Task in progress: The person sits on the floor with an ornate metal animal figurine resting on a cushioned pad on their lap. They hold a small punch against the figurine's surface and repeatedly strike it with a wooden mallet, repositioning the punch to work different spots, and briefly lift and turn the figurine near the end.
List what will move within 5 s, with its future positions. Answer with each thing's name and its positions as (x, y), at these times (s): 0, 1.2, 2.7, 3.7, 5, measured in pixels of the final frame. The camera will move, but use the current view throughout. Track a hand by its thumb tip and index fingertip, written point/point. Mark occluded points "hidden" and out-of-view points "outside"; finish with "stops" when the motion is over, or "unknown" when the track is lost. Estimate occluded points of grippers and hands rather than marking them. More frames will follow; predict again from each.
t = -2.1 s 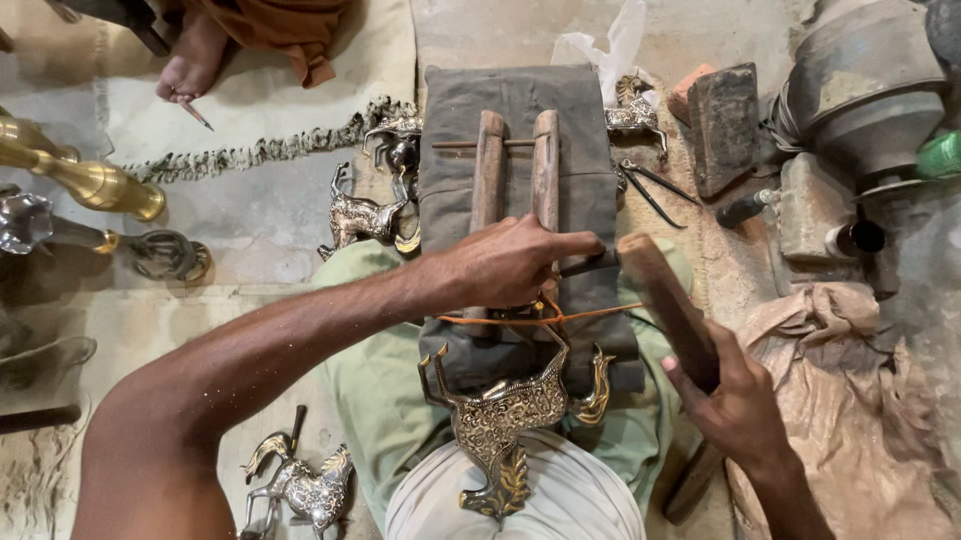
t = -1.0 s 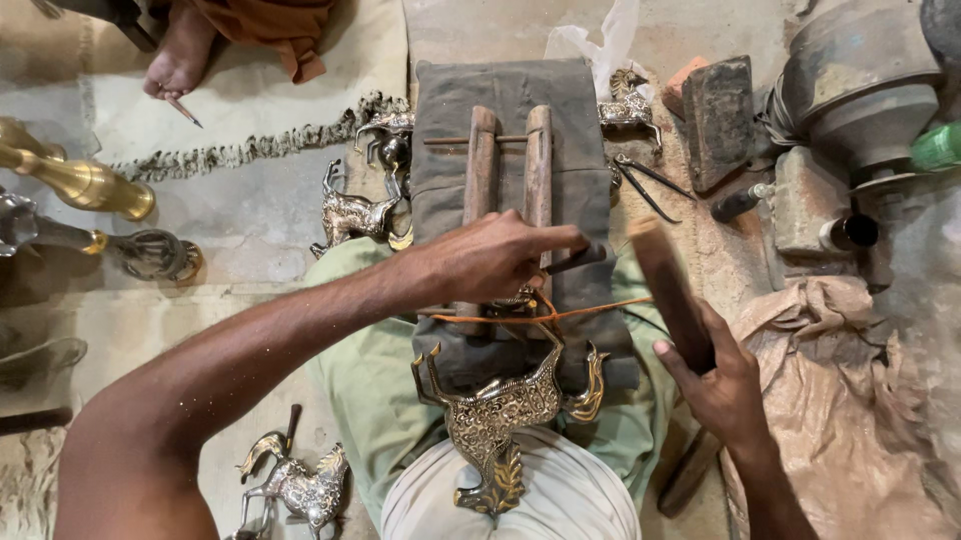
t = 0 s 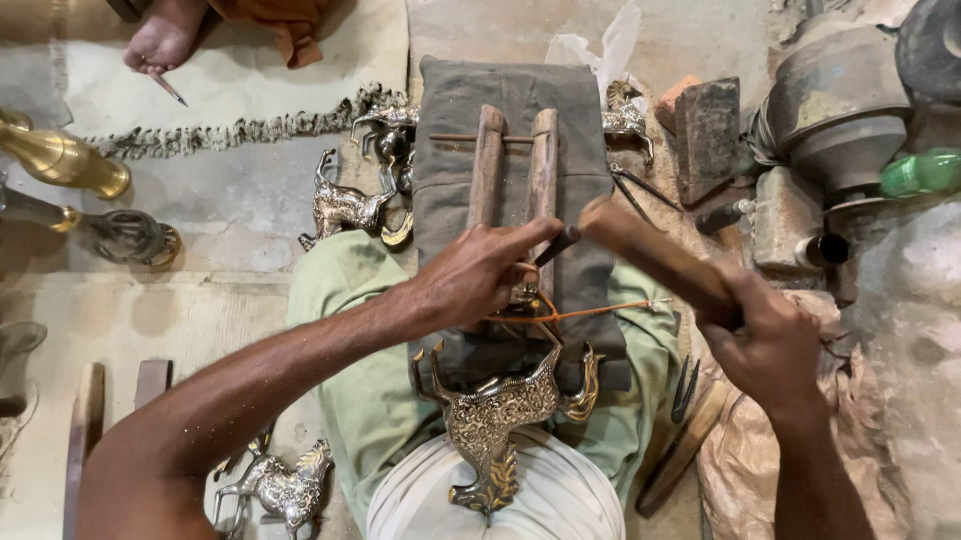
wooden mallet stick: (664, 264) (718, 254) (662, 278) hidden (678, 365)
small dark metal punch: (553, 249) (558, 252) (572, 255) (420, 379) (492, 284)
left hand: (530, 277)/(560, 232) (525, 268)/(569, 235) (537, 269)/(584, 236) (429, 405)/(433, 375) (495, 318)/(505, 279)
right hand: (693, 313)/(720, 266) (692, 316)/(710, 278) (673, 323)/(696, 285) (558, 418)/(566, 366) (579, 373)/(580, 358)

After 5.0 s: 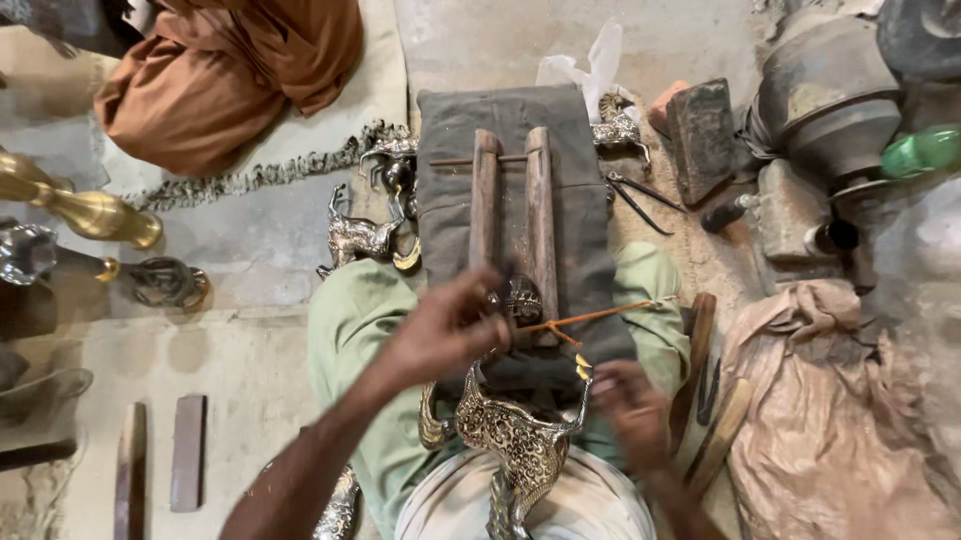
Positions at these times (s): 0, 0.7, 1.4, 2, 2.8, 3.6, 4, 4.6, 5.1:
wooden mallet stick: (695, 364) (692, 361) (665, 242) (634, 258) (679, 224) (634, 275) (682, 243) (655, 244) (682, 206)
small dark metal punch: (500, 297) (551, 267) (547, 272) (538, 272) (536, 263) (531, 273) (556, 262) (550, 262) (542, 256)
left hand: (505, 330)/(512, 292) (535, 290)/(568, 242) (531, 296)/(540, 267) (527, 292)/(529, 271) (525, 291)/(523, 269) (524, 291)/(530, 262) (529, 286)/(557, 247) (531, 289)/(554, 244) (531, 285)/(550, 241)
right hand: (596, 380)/(596, 365) (669, 353)/(686, 338) (685, 310)/(694, 264) (685, 297)/(688, 256) (689, 292)/(692, 256) (702, 320)/(700, 265) (680, 302)/(700, 270) (700, 288)/(706, 253) (699, 280)/(709, 245)

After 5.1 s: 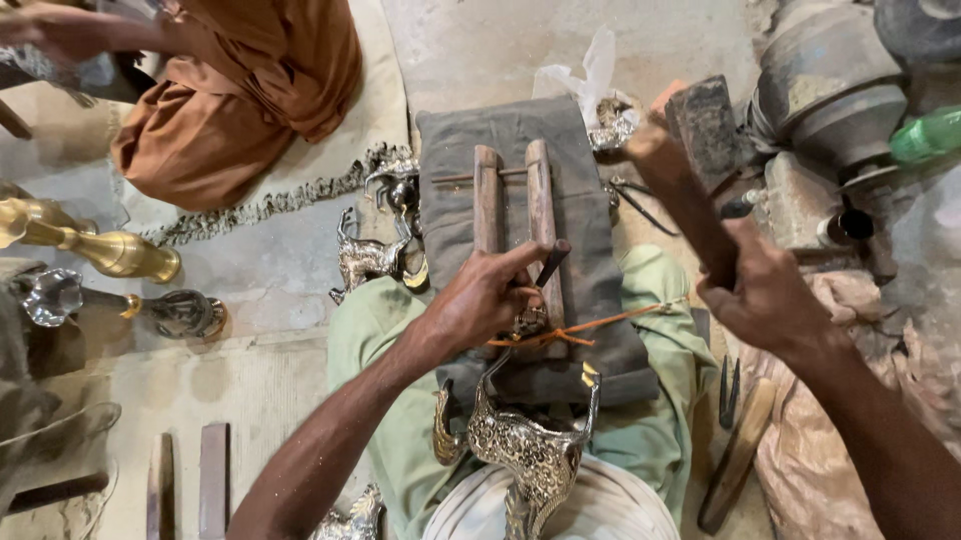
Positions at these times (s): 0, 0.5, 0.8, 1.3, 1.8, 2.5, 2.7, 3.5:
wooden mallet stick: (686, 207) (659, 239) (649, 310) (667, 335) (645, 340) (631, 283) (640, 286) (656, 255)
small dark metal punch: (548, 267) (560, 252) (549, 205) (570, 219) (544, 225) (489, 255) (485, 255) (503, 256)
ornate metal horse figurine: (524, 447) (524, 447) (524, 447) (542, 447) (550, 462) (548, 451) stops
left hand: (540, 297)/(555, 252) (549, 282)/(559, 238) (558, 235)/(548, 190) (583, 246)/(565, 197) (564, 250)/(540, 209) (503, 285)/(497, 243) (497, 285)/(493, 243) (514, 288)/(509, 240)
right hand: (710, 280)/(717, 245) (726, 276)/(718, 232) (645, 391)/(638, 345) (644, 418)/(625, 348) (628, 421)/(603, 355) (684, 317)/(675, 258) (700, 323)/(670, 263) (718, 295)/(708, 236)

